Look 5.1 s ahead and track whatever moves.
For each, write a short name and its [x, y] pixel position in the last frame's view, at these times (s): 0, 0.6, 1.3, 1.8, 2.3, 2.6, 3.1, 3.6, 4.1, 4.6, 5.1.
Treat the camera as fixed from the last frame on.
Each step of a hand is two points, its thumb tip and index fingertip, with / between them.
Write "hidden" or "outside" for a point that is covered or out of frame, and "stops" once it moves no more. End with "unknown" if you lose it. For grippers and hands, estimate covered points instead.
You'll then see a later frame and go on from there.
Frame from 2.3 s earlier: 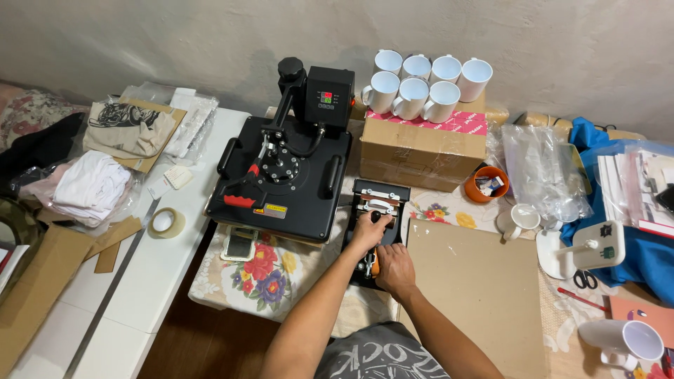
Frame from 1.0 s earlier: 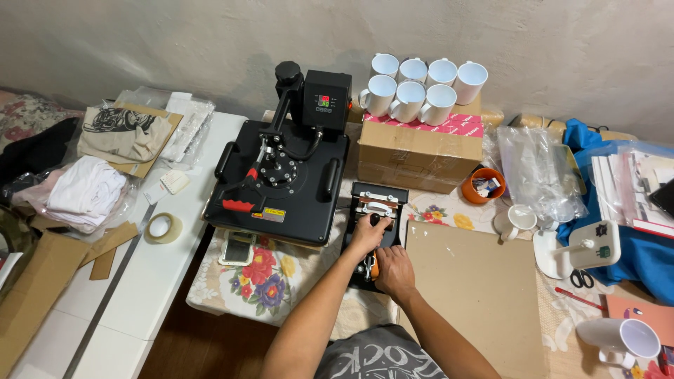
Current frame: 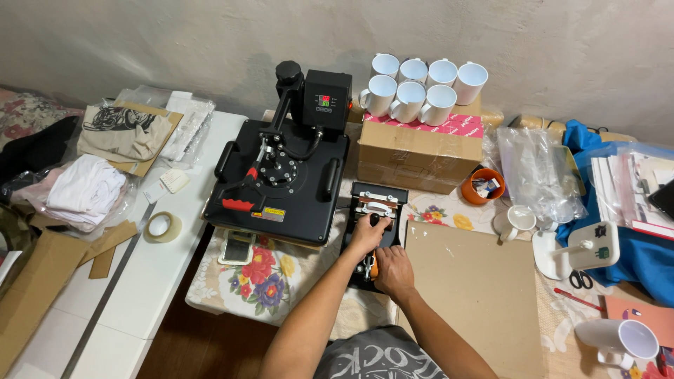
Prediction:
orange cloth: [374, 270] [376, 271] [394, 281] [378, 269] stops
mug press lever with black grip: [374, 222] [377, 223] [386, 238] [380, 226] [378, 224] stops

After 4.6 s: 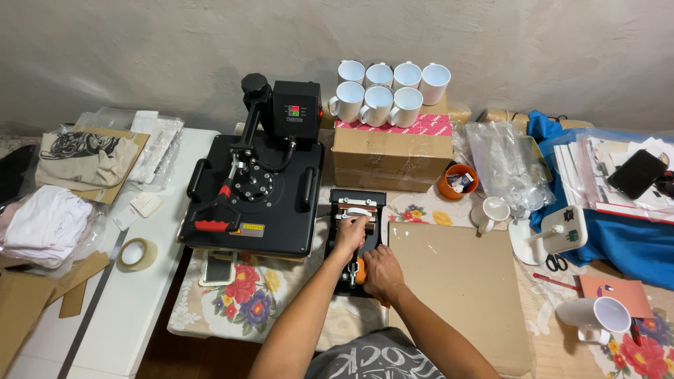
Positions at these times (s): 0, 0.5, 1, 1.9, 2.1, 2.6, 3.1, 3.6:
orange cloth: [361, 271] [362, 271] [362, 270] [367, 270] [371, 268] [371, 245] [372, 218] [377, 219]
mug press lever with black grip: [353, 228] [353, 227] [355, 227] [363, 295] [359, 298] [362, 307] stops
left hand: [368, 218]/[368, 228] [368, 217]/[368, 228] [370, 219]/[369, 232] [370, 352]/[361, 342] [364, 347]/[363, 332] [366, 345]/[365, 340] [365, 336]/[369, 335] [361, 334]/[365, 330]
right hand: [367, 279]/[367, 264] [367, 277]/[367, 264] [368, 278]/[368, 265] [368, 286]/[367, 255] [374, 279]/[372, 259] [384, 246]/[383, 236] [378, 215]/[378, 210] [377, 222]/[378, 212]

